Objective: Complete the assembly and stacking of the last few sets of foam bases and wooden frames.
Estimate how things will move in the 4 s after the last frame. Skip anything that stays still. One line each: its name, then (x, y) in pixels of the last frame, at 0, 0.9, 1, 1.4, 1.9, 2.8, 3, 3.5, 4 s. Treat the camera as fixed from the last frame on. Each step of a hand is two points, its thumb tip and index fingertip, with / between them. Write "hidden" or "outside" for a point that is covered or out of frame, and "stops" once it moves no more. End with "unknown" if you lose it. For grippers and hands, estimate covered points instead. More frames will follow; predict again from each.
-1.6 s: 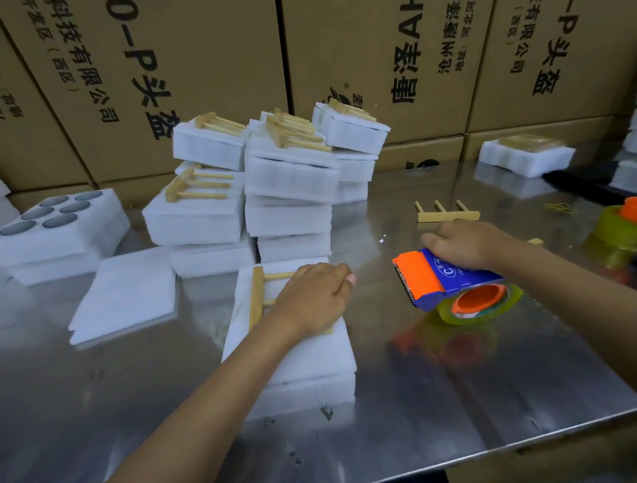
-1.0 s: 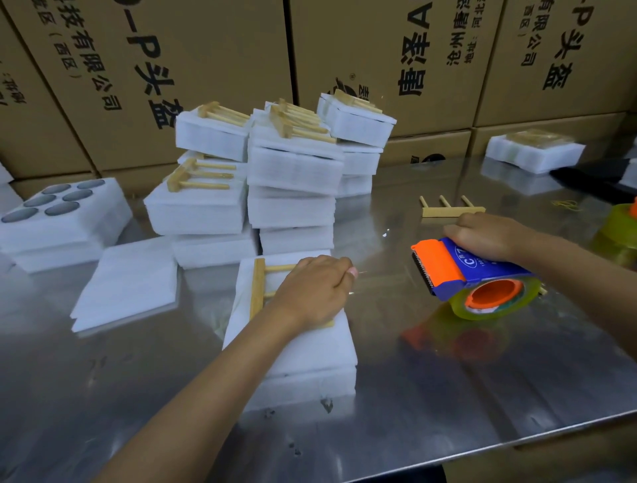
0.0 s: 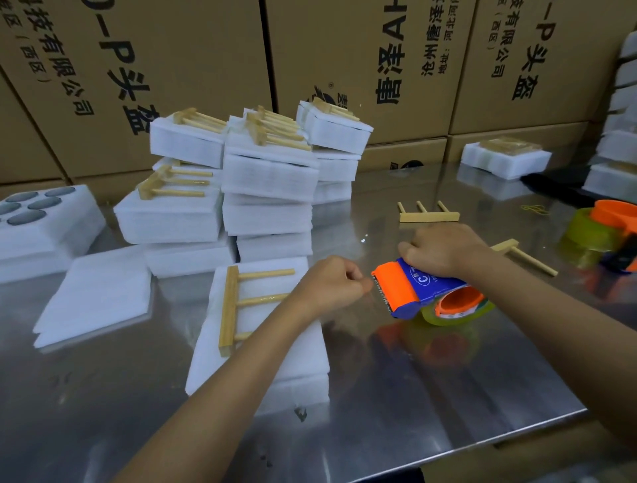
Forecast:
orange and blue tape dispenser: (428, 289) (419, 287) (419, 286) (421, 281) (403, 284) (429, 288) stops
foam package with wooden frame on top: (259, 329) (259, 329) (259, 329) (259, 329) (259, 329) (259, 329) (259, 329) (255, 320) (221, 310)
left hand: (365, 280)/(362, 292) (361, 281)/(360, 285) (364, 280)/(362, 285) (375, 272)/(371, 276) (346, 258)/(375, 261) (247, 250)/(260, 214) (186, 283)/(203, 273) (201, 298)/(210, 289) (186, 277)/(215, 269)
right hand: (396, 240)/(419, 259) (394, 236)/(414, 254) (396, 236)/(416, 253) (406, 235)/(413, 250) (406, 245)/(419, 265) (355, 292)/(364, 275) (325, 300)/(350, 287) (319, 297)/(335, 284) (305, 274)/(325, 264)

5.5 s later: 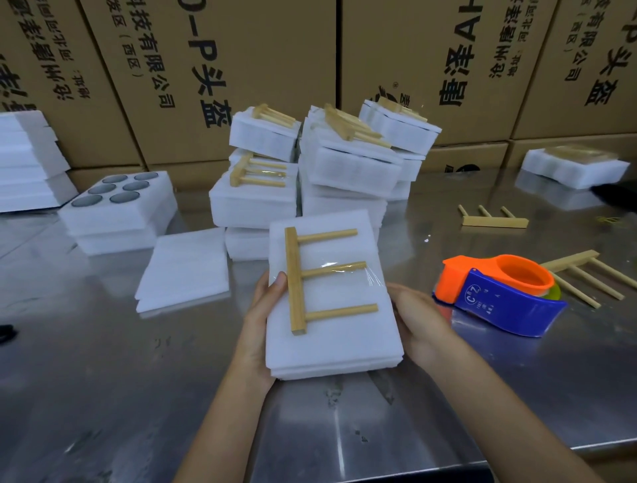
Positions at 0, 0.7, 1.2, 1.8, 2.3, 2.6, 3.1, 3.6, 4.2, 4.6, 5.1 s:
foam package with wooden frame on top: (331, 294) (339, 297) (339, 297) (246, 145) (225, 122) (240, 152) (246, 155) (254, 157) stops
foam tray with six glass cups: (116, 200) (116, 200) (116, 200) (116, 200) (116, 200) (116, 200) (116, 200) (116, 200) (116, 200) (117, 197) (105, 143)
left hand: (290, 277)/(294, 268) (300, 282)/(293, 262) (298, 279)/(302, 267) (205, 113)/(222, 124) (188, 90)/(212, 98) (219, 130)/(232, 141) (215, 129)/(237, 142) (203, 131)/(229, 149) (158, 220)/(142, 193) (144, 222)/(130, 197) (180, 170)/(140, 164)
right hand: (373, 296)/(360, 291) (384, 299)/(372, 294) (378, 269)/(367, 289) (293, 105)/(295, 142) (277, 87)/(272, 119) (299, 143)/(313, 127) (342, 177)/(350, 125) (323, 186)/(318, 153) (282, 276)/(288, 274) (281, 274)/(284, 269) (286, 278)/(286, 276)

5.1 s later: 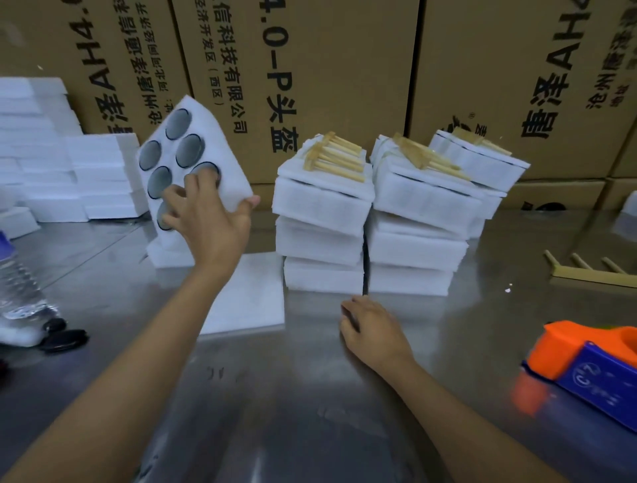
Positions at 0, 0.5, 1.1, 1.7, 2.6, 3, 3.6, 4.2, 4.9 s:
foam tray with six glass cups: (191, 169) (366, 121) (495, 403) (447, 402) (445, 470) stops
white foam sheet: (249, 293) (249, 293) (249, 293) (246, 292) (357, 167) (459, 374) (439, 385) (444, 384) (444, 384)
three-peg wooden frame: (592, 271) (592, 271) (592, 271) (592, 271) (592, 271) (592, 271) (592, 271) (592, 271) (530, 280)
left hand: (253, 196)/(217, 189) (390, 216)/(361, 182) (410, 312)/(392, 275) (289, 309)/(255, 288) (363, 258)/(357, 217) (459, 337)/(451, 311) (431, 306)/(421, 276) (456, 296)/(439, 315) (449, 266)/(459, 256)
right hand: (344, 317)/(344, 314) (442, 131)/(426, 145) (489, 333)/(481, 338) (460, 343)/(453, 341) (463, 282)/(458, 266) (462, 337)/(459, 325) (479, 302)/(475, 307) (537, 263)/(552, 259) (529, 234)/(523, 230)

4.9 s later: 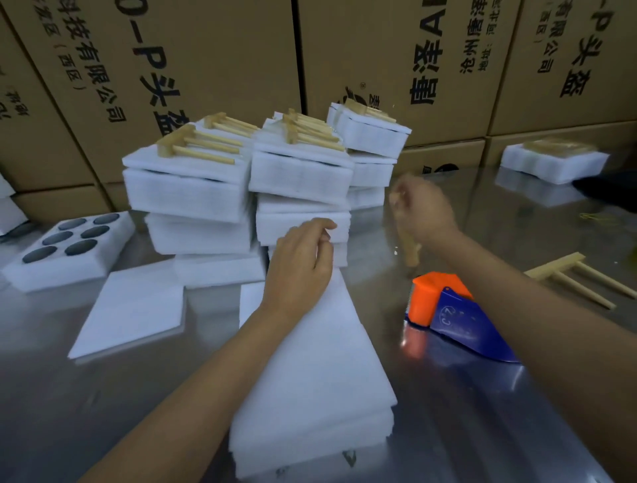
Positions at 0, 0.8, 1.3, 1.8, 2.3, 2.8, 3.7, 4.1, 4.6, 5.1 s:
orange and blue tape dispenser: (458, 316) (458, 316) (455, 315) (450, 321) (408, 251) (378, 264) (442, 303) (432, 306) (439, 303) (455, 293)
three-peg wooden frame: (408, 239) (293, 343) (301, 330) (299, 330) (294, 335) stops
left hand: (322, 239)/(334, 228) (267, 295)/(275, 292) (269, 299)/(261, 273) (262, 295)/(268, 276) (342, 246)/(348, 215) (301, 254)/(314, 253) (187, 351)/(170, 354) (243, 353)/(227, 348) (238, 301)/(208, 254) (361, 278)/(355, 277)
right hand: (402, 196)/(398, 193) (270, 289)/(268, 309) (483, 274)/(492, 294) (473, 281)/(479, 293) (454, 174)/(432, 192) (409, 189)/(393, 206) (403, 246)/(431, 269) (392, 254)/(417, 270) (401, 249)/(425, 269) (411, 243)/(431, 263)

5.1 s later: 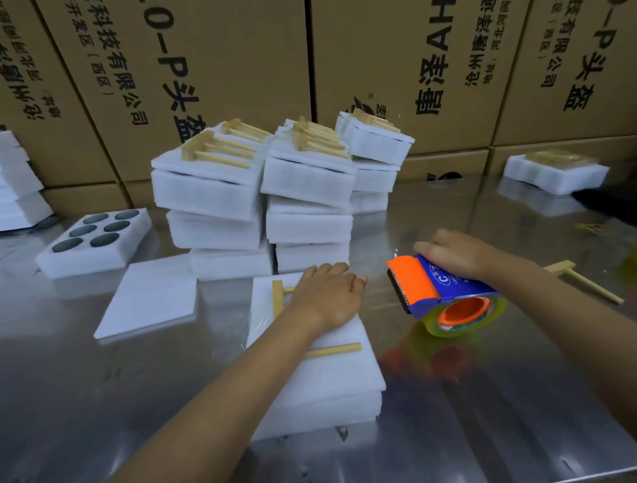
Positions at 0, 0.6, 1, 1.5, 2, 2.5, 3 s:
orange and blue tape dispenser: (445, 292) (480, 298) (467, 304) (454, 308) (442, 285) (467, 291) (467, 291)
left hand: (360, 276)/(355, 275) (375, 265)/(381, 258) (408, 287)/(403, 297) (407, 300)/(404, 305) (397, 263)/(407, 287) (392, 251)/(402, 277) (395, 258)/(401, 279)
right hand: (407, 245)/(425, 264) (449, 247)/(472, 261) (444, 250)/(468, 267) (431, 256)/(450, 269) (444, 265)/(460, 273) (411, 277)/(395, 280) (401, 279)/(397, 288)

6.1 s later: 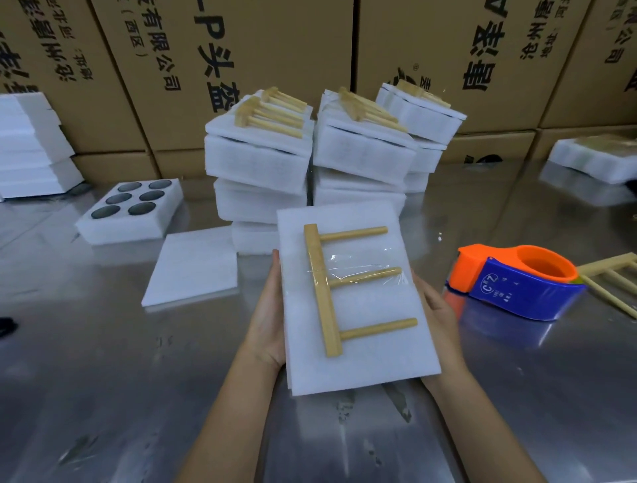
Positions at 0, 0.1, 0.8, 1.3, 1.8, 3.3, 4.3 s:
foam tray with six glass cups: hidden hidden hidden (366, 296) (365, 295) (305, 71) (272, 107)
white foam sheet: hidden hidden hidden (366, 285) (365, 285) (296, 7) (280, 71)
three-peg wooden frame: hidden hidden hidden (361, 275) (361, 275) outside (291, 60)

